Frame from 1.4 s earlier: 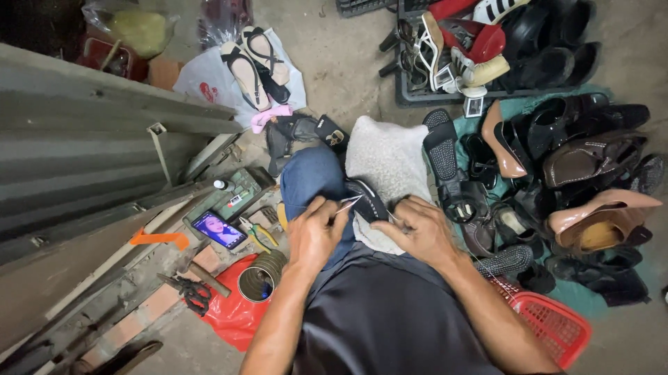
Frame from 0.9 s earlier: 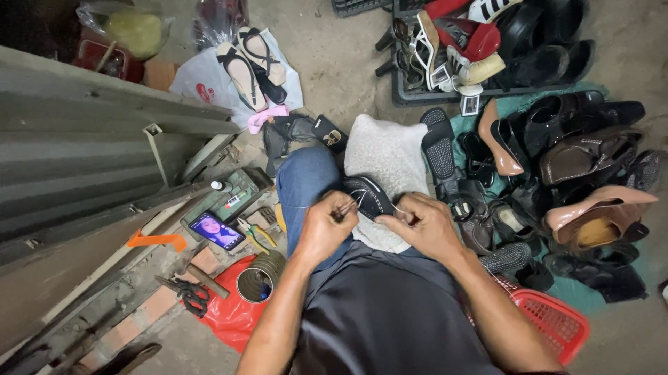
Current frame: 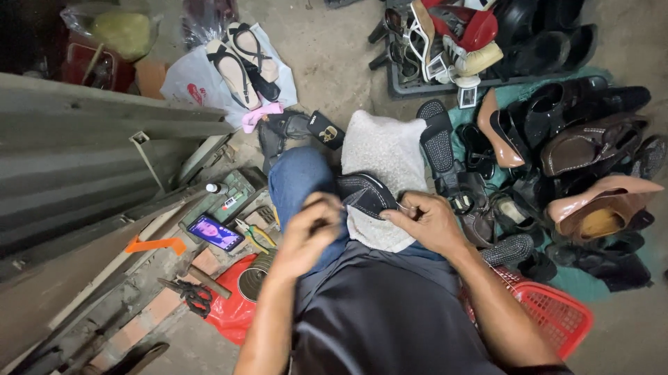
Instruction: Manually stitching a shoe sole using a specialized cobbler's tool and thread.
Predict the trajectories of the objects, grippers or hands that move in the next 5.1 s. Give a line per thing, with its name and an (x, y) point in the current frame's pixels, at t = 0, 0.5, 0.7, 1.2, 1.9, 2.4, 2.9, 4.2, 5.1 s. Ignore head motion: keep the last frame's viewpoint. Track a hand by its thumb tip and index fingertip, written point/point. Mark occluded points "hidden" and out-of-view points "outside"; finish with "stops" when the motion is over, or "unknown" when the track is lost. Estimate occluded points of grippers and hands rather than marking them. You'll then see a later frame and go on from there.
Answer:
black sandal with white stitching: (367, 194) (362, 195) (362, 196) (364, 198) (364, 199) (375, 187) (373, 189) (343, 206) (346, 211)
cobbler's stitching awl: (406, 208) (400, 210) (399, 212) (471, 170) (397, 222) (413, 206) (412, 207) hidden (355, 205)
white stitching thread: (352, 196) (319, 204) (351, 196) (440, 176) (354, 201) (304, 216) (304, 216) (365, 188) hidden
left hand: (332, 227)/(333, 229) (257, 222)/(252, 217) (341, 212)/(337, 198) (358, 218)/(368, 203) (362, 220)/(371, 202) (354, 215)/(363, 194) (361, 215)/(377, 195) (319, 210)/(334, 203) (336, 210)/(337, 212)
right hand: (385, 213)/(410, 223) (380, 214)/(405, 223) (378, 215)/(402, 223) (477, 166)/(475, 192) (378, 229)/(395, 225) (390, 199)/(402, 212) (393, 199)/(399, 211) (385, 189)/(393, 192) (362, 212)/(348, 193)

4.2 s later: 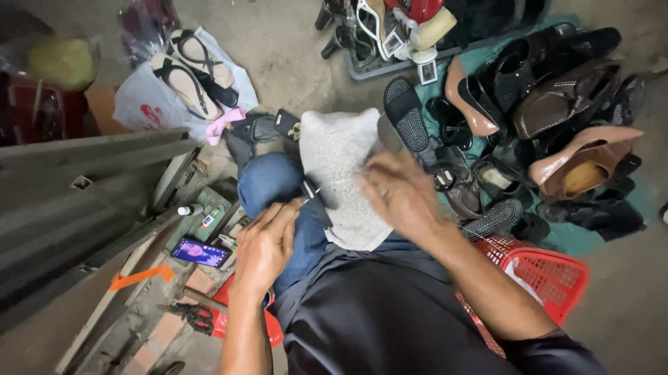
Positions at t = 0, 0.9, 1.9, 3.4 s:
black sandal with white stitching: (317, 204) (322, 208) (308, 200) (329, 196)
white stitching thread: (336, 182) hidden (301, 201) (298, 206)
left hand: (293, 212)/(308, 202) (310, 209)/(314, 210) (291, 218)/(289, 217) (261, 236)/(270, 227)
right hand: (357, 180)/(367, 182) (339, 206)/(323, 189) (322, 226)/(316, 200) (333, 220)/(354, 212)

